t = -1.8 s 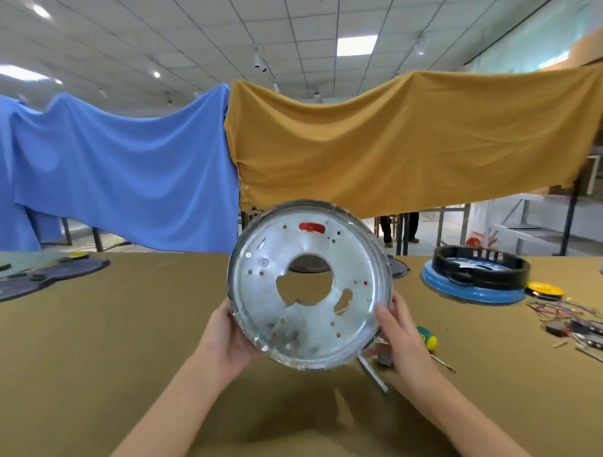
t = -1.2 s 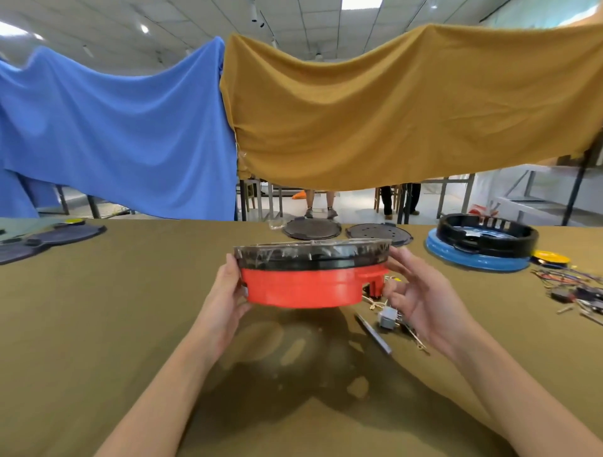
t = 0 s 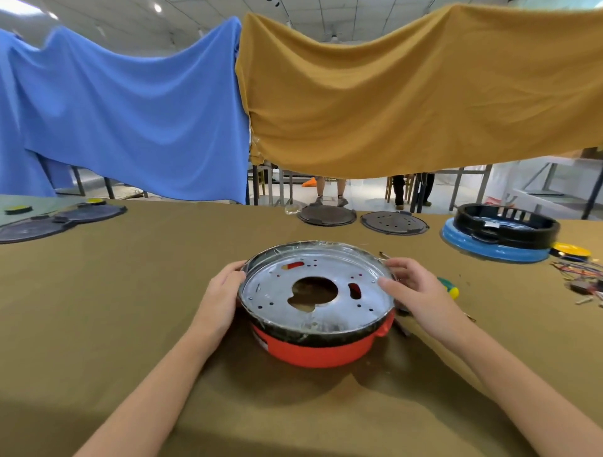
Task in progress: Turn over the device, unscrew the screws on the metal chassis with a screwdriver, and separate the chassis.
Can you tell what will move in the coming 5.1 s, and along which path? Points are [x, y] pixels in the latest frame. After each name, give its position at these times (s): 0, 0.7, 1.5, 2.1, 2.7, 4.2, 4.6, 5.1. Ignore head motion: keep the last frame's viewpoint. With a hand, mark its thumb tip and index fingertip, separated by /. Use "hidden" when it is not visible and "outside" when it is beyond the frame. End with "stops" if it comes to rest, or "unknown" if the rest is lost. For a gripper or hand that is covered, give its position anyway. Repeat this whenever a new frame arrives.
green and yellow screwdriver: [451, 291] [418, 272] [431, 243] [407, 243] [403, 217] [387, 213] [380, 212] [378, 214]
left hand: [243, 274]/[257, 265] [251, 268]/[269, 255] [249, 262]/[260, 254] [255, 279]/[250, 252] [249, 292]/[265, 270] [307, 262]/[311, 233] [310, 265]/[310, 233] [312, 267]/[311, 232]
right hand: [380, 274]/[382, 261] [429, 276]/[435, 267] [460, 247]/[455, 251] [442, 226]/[434, 235] [429, 169]/[432, 168] [382, 168]/[385, 159] [367, 165]/[370, 163] [370, 176]/[365, 165]

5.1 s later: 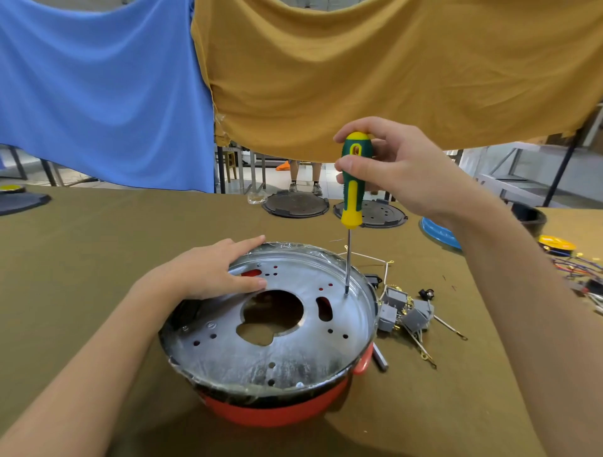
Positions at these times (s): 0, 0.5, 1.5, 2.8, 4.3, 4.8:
green and yellow screwdriver: [351, 214] [363, 213] [369, 211] [359, 212] stops
right hand: [342, 160]/[335, 145] [355, 159]/[358, 150] [356, 153]/[361, 149] [347, 142]/[348, 130] [360, 143]/[353, 125] [363, 142]/[345, 132]

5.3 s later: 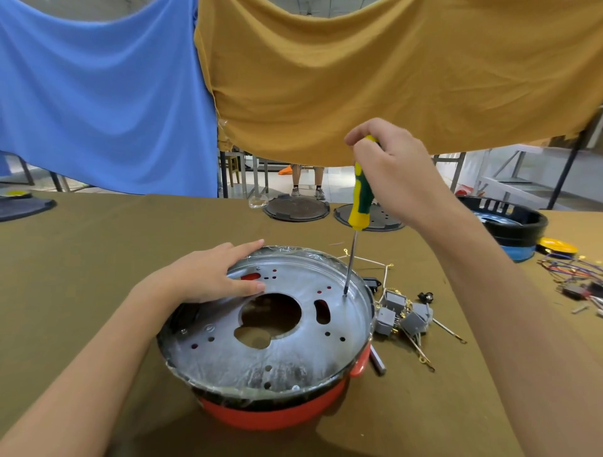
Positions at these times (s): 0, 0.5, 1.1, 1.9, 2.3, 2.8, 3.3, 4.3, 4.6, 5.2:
left hand: [268, 283]/[268, 236] [268, 283]/[268, 237] [268, 283]/[268, 236] [268, 283]/[269, 237] [268, 283]/[268, 237] [266, 282]/[267, 236] [266, 282]/[270, 240] [347, 293]/[343, 290] [346, 295]/[343, 291] [354, 288]/[342, 292]
right hand: [361, 142]/[344, 144] [356, 145]/[342, 139] [324, 149]/[339, 137] [336, 146]/[346, 148] [360, 143]/[352, 139] [351, 135]/[342, 136] [332, 142]/[336, 135] [359, 141]/[346, 130] [333, 146]/[339, 135] [345, 146]/[333, 122]

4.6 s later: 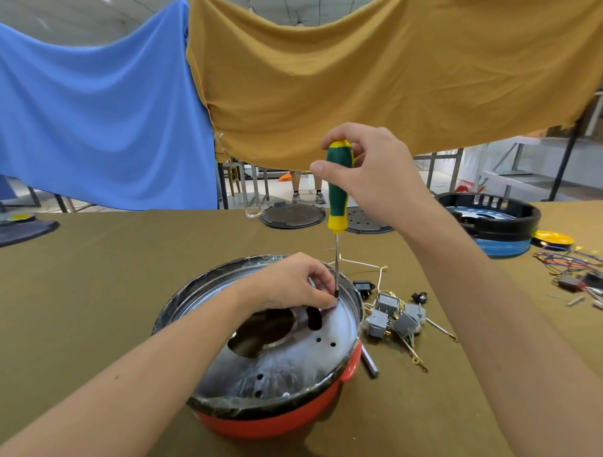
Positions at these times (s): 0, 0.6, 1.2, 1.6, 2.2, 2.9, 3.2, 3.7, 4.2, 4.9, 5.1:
round red device with metal chassis: [259, 343] [259, 343] [259, 343] [259, 343] [259, 343] [259, 343] [261, 334] [265, 298] [262, 303] [271, 341] [272, 342]
green and yellow screwdriver: [337, 221] [333, 220] [368, 176] [385, 235] [370, 278] [399, 331] [406, 292] [391, 256] [352, 204] stops
small silver screw: [336, 300] [336, 295] [318, 263] hidden hidden hidden [384, 355] stops
left hand: [338, 300]/[335, 296] [345, 293]/[333, 298] [321, 267]/[319, 269] [311, 248]/[309, 254] [337, 264]/[340, 280] [284, 312]/[292, 279] [210, 280]/[216, 264] [185, 287]/[193, 282] [186, 283]/[192, 277] [173, 296]/[204, 269] [204, 287]/[225, 262]
right hand: [312, 157]/[318, 145] [325, 156]/[312, 134] [388, 107]/[400, 93] [353, 157]/[346, 159] [334, 275]/[338, 274] [380, 352]/[376, 346] [391, 306]/[374, 290] [382, 255]/[397, 208] [374, 137]/[385, 119] [349, 141]/[354, 132] [350, 137]/[355, 129]

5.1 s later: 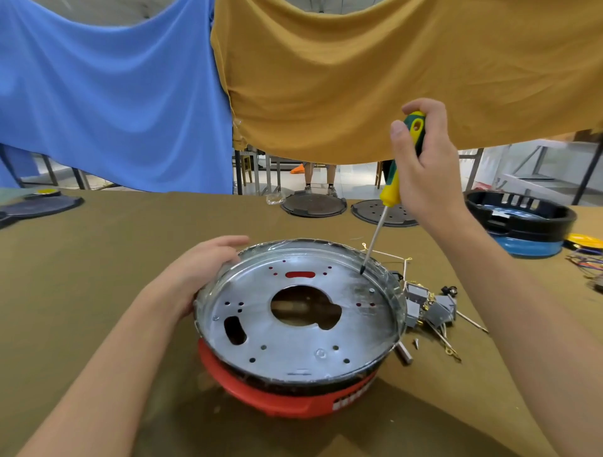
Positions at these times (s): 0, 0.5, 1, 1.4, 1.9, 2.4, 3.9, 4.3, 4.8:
green and yellow screwdriver: [391, 193] [395, 189] [383, 204] [380, 205] [381, 202] [385, 202] [371, 202] stops
left hand: [236, 265]/[256, 242] [236, 264]/[257, 234] [225, 273]/[267, 252] [226, 271]/[267, 256] [228, 272]/[267, 258] [229, 267]/[270, 268] [308, 273]/[313, 257] stops
right hand: [400, 119]/[403, 111] [404, 115]/[410, 107] [385, 141]/[394, 128] [381, 144]/[390, 127] [382, 138]/[392, 123] [385, 139]/[397, 125] [347, 154]/[367, 133] [355, 160]/[359, 133] [365, 151]/[369, 126]

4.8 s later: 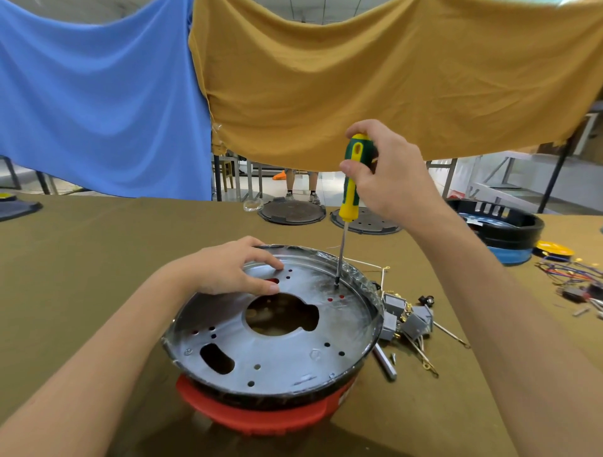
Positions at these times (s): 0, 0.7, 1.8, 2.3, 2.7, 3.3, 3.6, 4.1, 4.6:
right hand: [340, 158]/[343, 132] [337, 160]/[333, 139] [346, 157]/[349, 134] [348, 156]/[352, 130] [337, 163]/[350, 125] [352, 155]/[356, 125] [331, 155]/[345, 126] [336, 151]/[346, 123] [331, 151]/[346, 127]

